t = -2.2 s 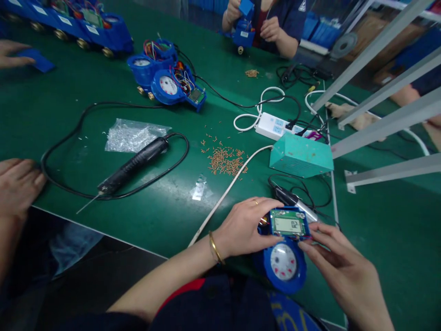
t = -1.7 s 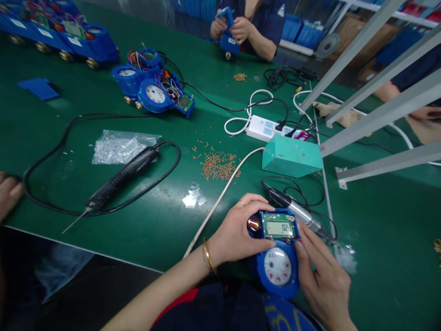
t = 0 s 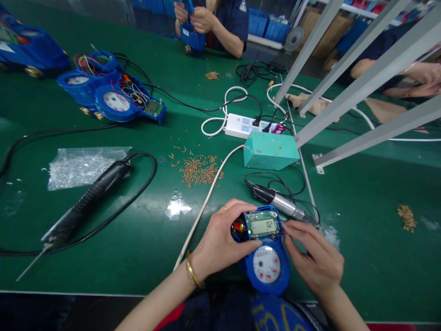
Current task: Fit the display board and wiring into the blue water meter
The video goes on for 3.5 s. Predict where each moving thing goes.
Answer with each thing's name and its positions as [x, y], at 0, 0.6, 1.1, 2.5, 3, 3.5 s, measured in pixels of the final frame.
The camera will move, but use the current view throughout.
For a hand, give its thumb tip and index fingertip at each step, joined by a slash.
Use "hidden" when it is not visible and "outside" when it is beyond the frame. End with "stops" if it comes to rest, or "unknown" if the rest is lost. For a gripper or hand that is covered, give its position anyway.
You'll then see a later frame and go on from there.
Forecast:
blue water meter with display board: [265, 248] [266, 249] [268, 248] [269, 256] [257, 255] [267, 259]
left hand: [263, 245]/[261, 212] [262, 243]/[259, 213] [262, 241]/[259, 212] [268, 251]/[258, 217] [256, 249]/[252, 213] [268, 257]/[265, 218]
right hand: [288, 232]/[281, 229] [286, 234]/[279, 230] [282, 231]/[276, 215] [273, 239]/[269, 198] [268, 243]/[270, 201] [284, 254]/[274, 211]

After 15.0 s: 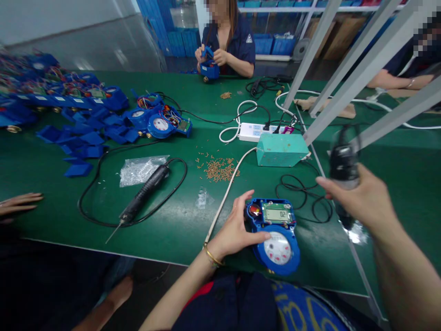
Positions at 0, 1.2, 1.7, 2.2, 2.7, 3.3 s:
silver and black electric screwdriver: [344, 182] [317, 202] stops
left hand: [272, 240]/[255, 193] [270, 224]/[268, 207] [272, 227]/[268, 205] [270, 224]/[268, 204] [268, 226]/[268, 204] [272, 228]/[268, 204]
right hand: [325, 178]/[335, 174] [295, 216]/[290, 195] [292, 216]/[288, 195] [292, 216]/[288, 196] [291, 218]/[288, 199] [291, 219]/[288, 200]

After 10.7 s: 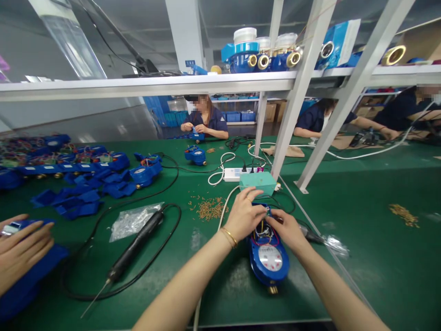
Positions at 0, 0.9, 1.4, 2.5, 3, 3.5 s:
blue water meter with display board: [267, 250] [269, 255] [266, 249] [266, 243] [266, 239] [268, 238]
left hand: [265, 215]/[267, 215] [268, 214]/[269, 213] [236, 186]/[237, 191] [251, 216]/[250, 217] [244, 217]/[245, 221] [256, 225]/[258, 224]
right hand: [263, 215]/[263, 213] [269, 219]/[263, 216] [267, 217]/[265, 222] [264, 210]/[261, 209] [265, 210]/[267, 210] [267, 211]/[272, 212]

